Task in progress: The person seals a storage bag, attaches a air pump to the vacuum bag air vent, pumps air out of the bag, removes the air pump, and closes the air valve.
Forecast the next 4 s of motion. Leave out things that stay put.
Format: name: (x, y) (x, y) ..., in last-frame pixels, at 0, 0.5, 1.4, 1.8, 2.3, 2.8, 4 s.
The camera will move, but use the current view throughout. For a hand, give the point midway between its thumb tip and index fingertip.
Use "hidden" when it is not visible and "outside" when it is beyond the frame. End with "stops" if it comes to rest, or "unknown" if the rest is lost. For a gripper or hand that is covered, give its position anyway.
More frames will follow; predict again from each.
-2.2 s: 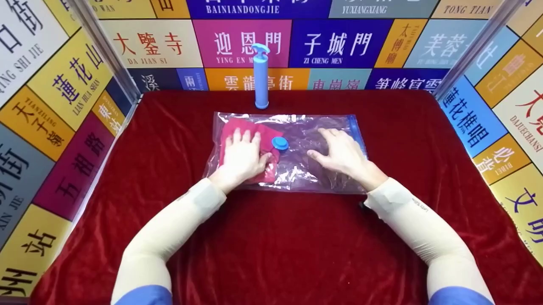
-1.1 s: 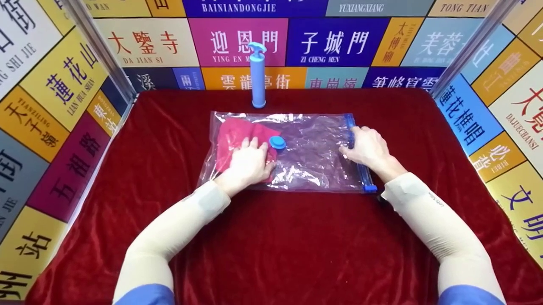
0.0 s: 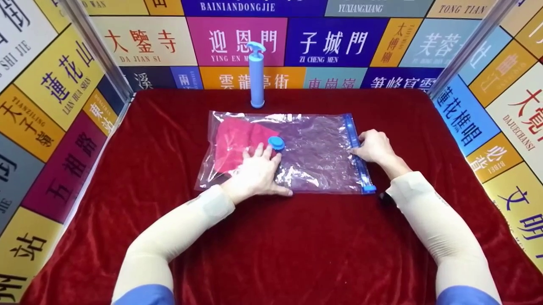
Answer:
clear vacuum storage bag with blue zipper and valve, containing pink cloth: (284, 152) (283, 151) (275, 151) (268, 149) (262, 147) (259, 145) (255, 143)
left hand: (291, 169) (290, 171) (269, 168) (260, 164) (253, 161) (271, 170) (304, 167)
right hand: (359, 143) (360, 135) (349, 146) (345, 147) (338, 152) (335, 148) (333, 144)

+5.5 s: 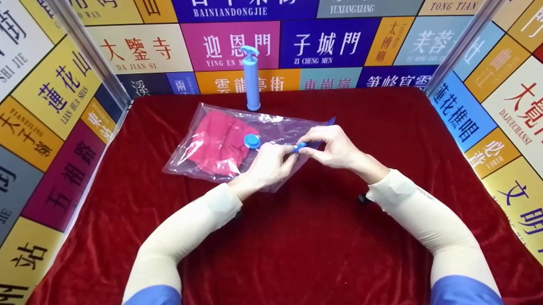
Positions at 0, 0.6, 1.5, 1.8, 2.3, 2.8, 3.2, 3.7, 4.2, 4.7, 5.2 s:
right hand: (304, 145) (305, 145) (305, 143) (305, 143) (305, 144) (308, 144) (310, 145) (313, 145) stops

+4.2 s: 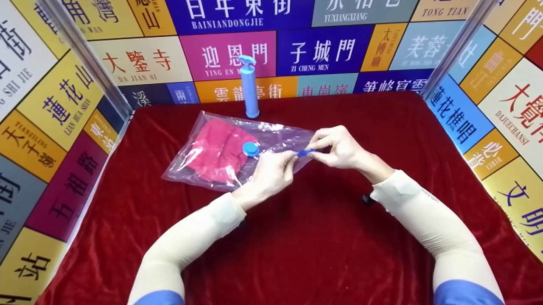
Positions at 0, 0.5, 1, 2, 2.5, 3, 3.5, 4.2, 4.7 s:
right hand: (312, 149) (312, 149) (314, 149) (317, 149) (318, 148) (319, 147) (320, 147) (320, 144) (321, 142)

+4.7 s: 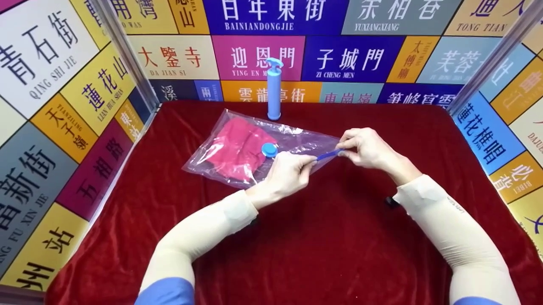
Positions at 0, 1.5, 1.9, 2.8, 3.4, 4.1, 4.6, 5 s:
right hand: (342, 149) (345, 144) (347, 142) (350, 141) (352, 140) (356, 137) stops

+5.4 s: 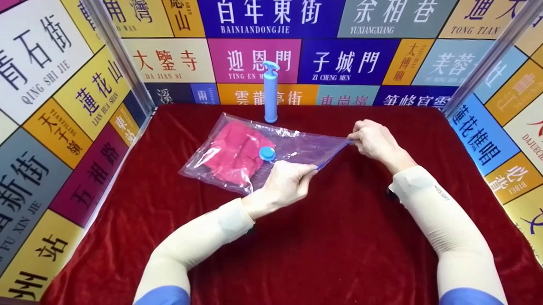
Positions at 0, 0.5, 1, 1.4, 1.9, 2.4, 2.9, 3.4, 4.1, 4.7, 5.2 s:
clear vacuum storage bag with blue zipper and valve, containing pink cloth: (269, 154) (269, 154) (272, 156) (272, 155) (272, 155) (273, 156) (274, 157) (277, 160) (278, 162) stops
left hand: (320, 171) (321, 173) (321, 173) (323, 169) (323, 169) (329, 172) (328, 182) (307, 168) (249, 155) (218, 150) (216, 157)
right hand: (355, 137) (357, 135) (361, 135) (361, 133) (354, 133) (348, 140) (348, 142) (349, 144) (351, 148) stops

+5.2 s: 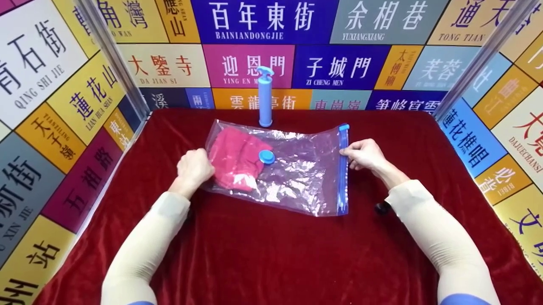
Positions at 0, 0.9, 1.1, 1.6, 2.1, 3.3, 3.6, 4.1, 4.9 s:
left hand: (211, 161) (217, 169) (219, 169) (235, 161) (265, 159) (270, 159) stops
right hand: (346, 152) (353, 151) (354, 152) (344, 146) (315, 150) (280, 155) (281, 156) (279, 156) (278, 147)

